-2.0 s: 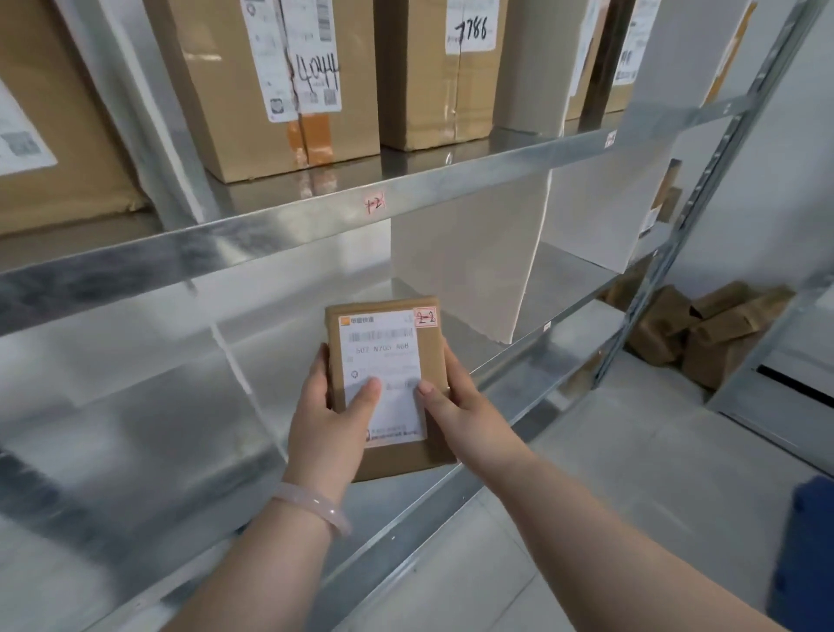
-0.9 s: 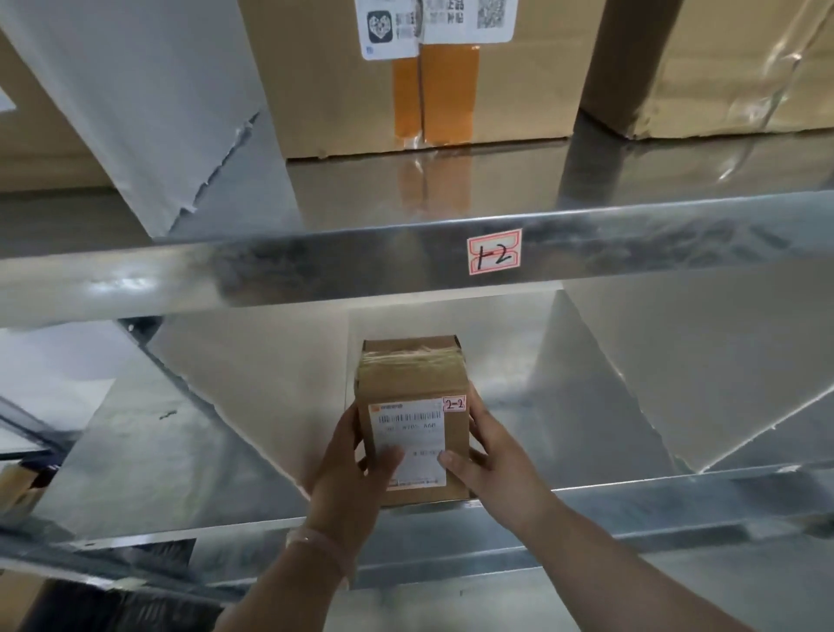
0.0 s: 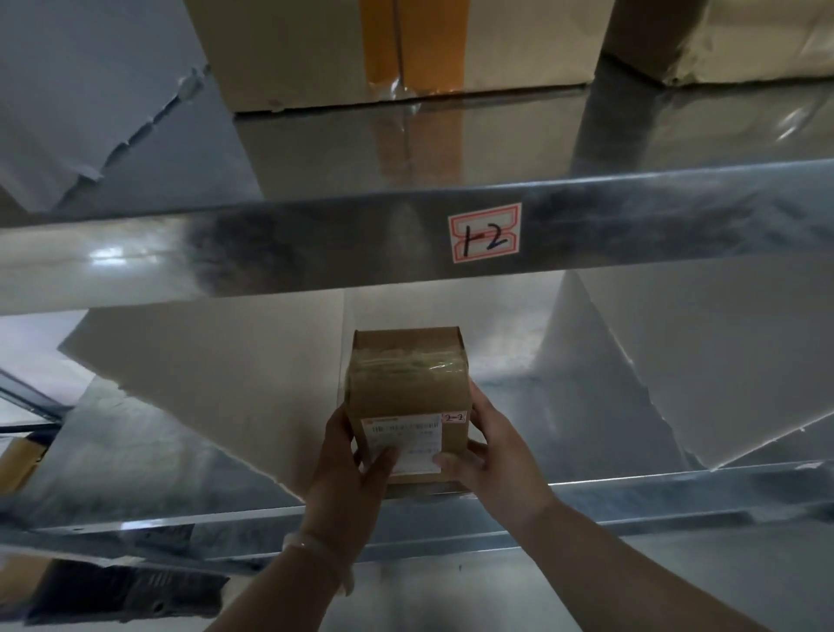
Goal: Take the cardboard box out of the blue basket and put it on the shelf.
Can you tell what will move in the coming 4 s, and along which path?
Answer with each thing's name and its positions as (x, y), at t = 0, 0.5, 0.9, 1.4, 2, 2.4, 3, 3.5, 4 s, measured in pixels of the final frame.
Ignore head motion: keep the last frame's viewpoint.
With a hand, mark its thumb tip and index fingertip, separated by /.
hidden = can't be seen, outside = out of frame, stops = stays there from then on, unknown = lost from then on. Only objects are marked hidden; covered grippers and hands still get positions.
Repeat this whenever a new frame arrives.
small cardboard box with white label and taped top: (409, 407) (408, 356) (414, 373) stops
left hand: (389, 452)/(370, 413) (394, 394)/(370, 351) (400, 407)/(348, 366) (256, 597)/(242, 544) outside outside outside outside outside
right hand: (438, 460)/(454, 380) (434, 407)/(447, 334) (437, 423)/(470, 352) outside/(248, 578) outside outside outside outside outside

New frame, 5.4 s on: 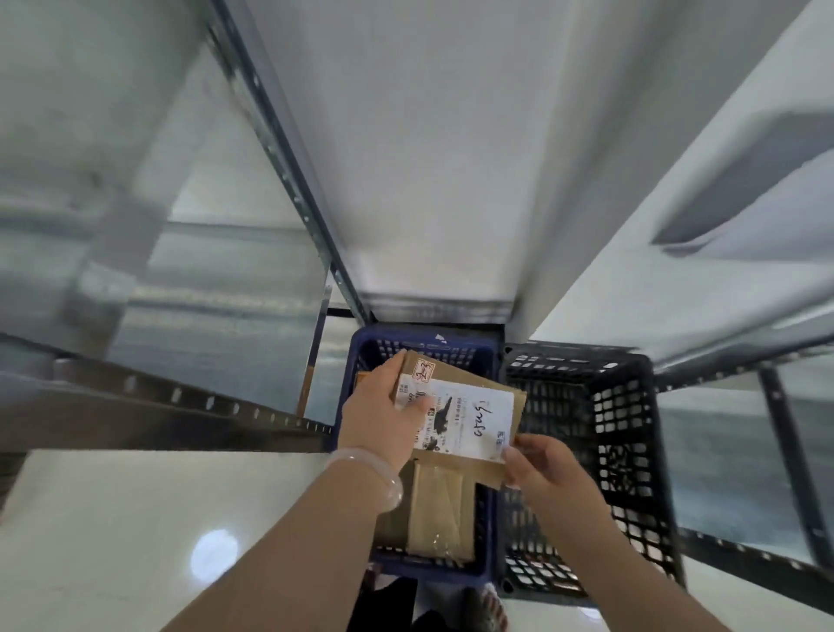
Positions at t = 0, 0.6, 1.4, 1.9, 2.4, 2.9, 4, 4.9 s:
small cardboard box with blacked-out label: (459, 418) outside hidden hidden hidden hidden hidden hidden

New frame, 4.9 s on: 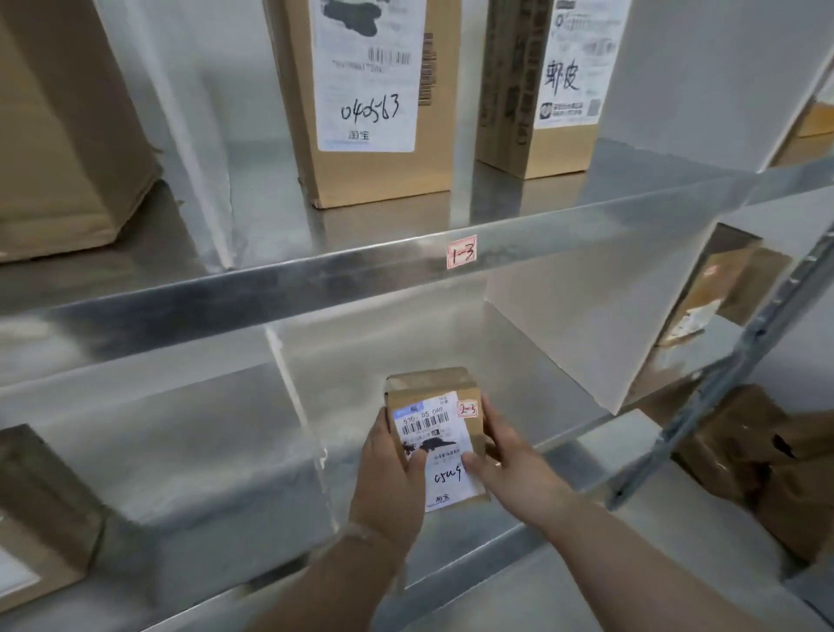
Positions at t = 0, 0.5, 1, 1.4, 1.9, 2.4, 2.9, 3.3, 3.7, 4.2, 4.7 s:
small cardboard box with blacked-out label: (437, 437) (406, 429) (393, 409) (391, 403) (404, 417) (404, 417) hidden hidden hidden hidden hidden
left hand: (419, 451)/(413, 408) (400, 476)/(374, 440) (376, 453)/(379, 439) (379, 454)/(383, 426) (400, 509)/(362, 469) outside unknown
right hand: (461, 452)/(474, 393) (432, 456)/(428, 402) (420, 431)/(414, 385) (417, 434)/(415, 381) (433, 511)/(432, 456) outside unknown

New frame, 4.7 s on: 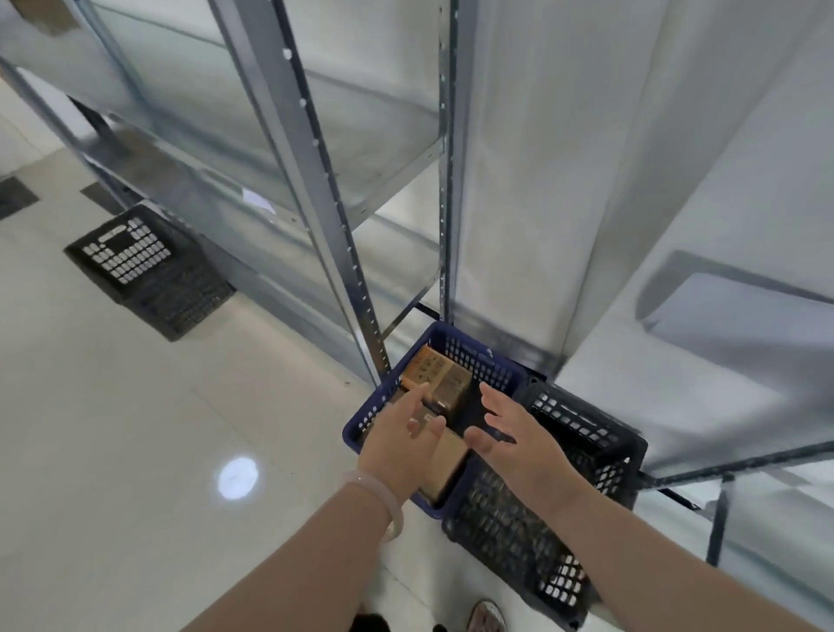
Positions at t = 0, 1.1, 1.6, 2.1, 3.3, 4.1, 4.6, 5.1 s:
larger plain cardboard box with N705 label: (444, 463) (435, 454) (436, 459) (480, 367) (477, 146) (494, 464) outside hidden
left hand: (439, 414)/(432, 382) (431, 432)/(431, 416) (432, 428)/(431, 422) (467, 320)/(475, 314) (362, 87)/(409, 109) (360, 277)/(434, 329) unknown
right hand: (460, 428)/(475, 381) (452, 447)/(464, 456) (447, 447)/(456, 456) (519, 360)/(528, 371) (534, 207)/(572, 223) unknown

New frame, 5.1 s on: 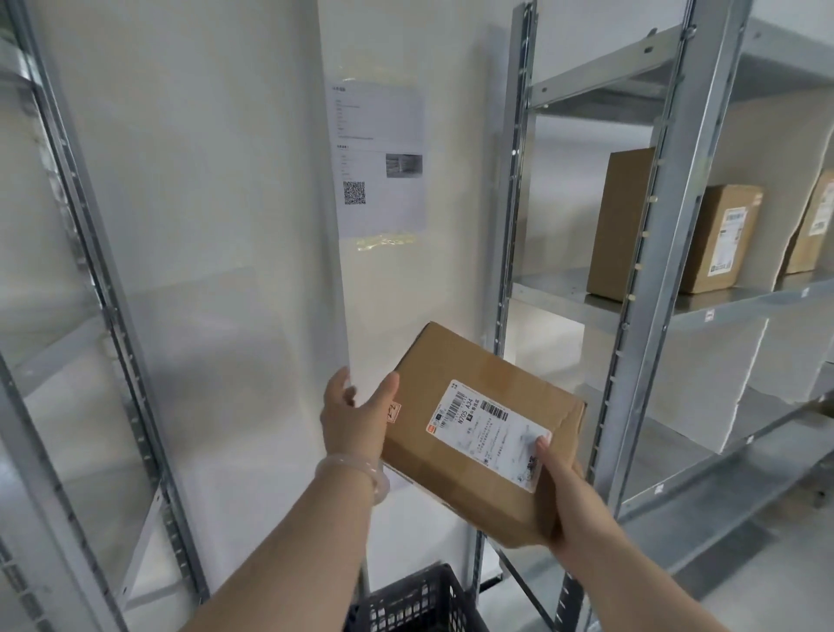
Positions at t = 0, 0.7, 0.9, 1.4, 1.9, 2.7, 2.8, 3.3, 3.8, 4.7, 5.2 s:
larger plain cardboard box with N705 label: (480, 433) (496, 453) (552, 471) outside outside outside outside outside outside (775, 346) (771, 342)
left hand: (396, 373)/(353, 363) (466, 397)/(410, 346) (524, 405)/(489, 357) outside outside outside outside outside outside/(788, 357) (761, 376)/(718, 363) (757, 366)/(719, 363)
right hand: (529, 443)/(529, 437) (525, 404)/(554, 375) (590, 432)/(622, 407) outside outside outside outside outside outside (765, 371)/(756, 357) (756, 367)/(744, 353)

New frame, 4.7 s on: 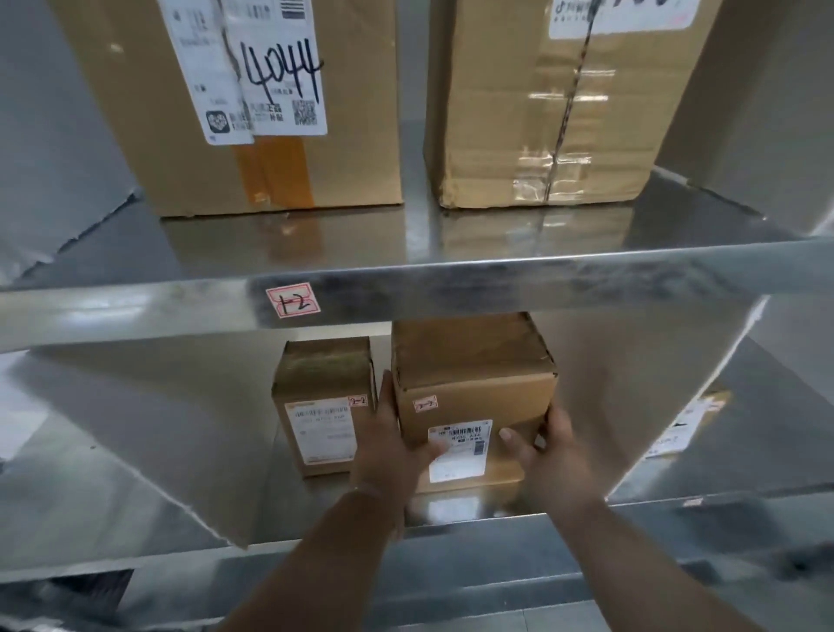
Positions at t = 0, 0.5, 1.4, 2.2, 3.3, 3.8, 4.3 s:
larger plain cardboard box with N705 label: (469, 401) (480, 387) (370, 456) hidden hidden hidden hidden
left hand: (451, 446)/(407, 389) (460, 423)/(419, 388) outside/(37, 627) outside outside outside outside
right hand: (505, 433)/(531, 395) (503, 417)/(525, 376) outside/(91, 606) outside outside outside outside

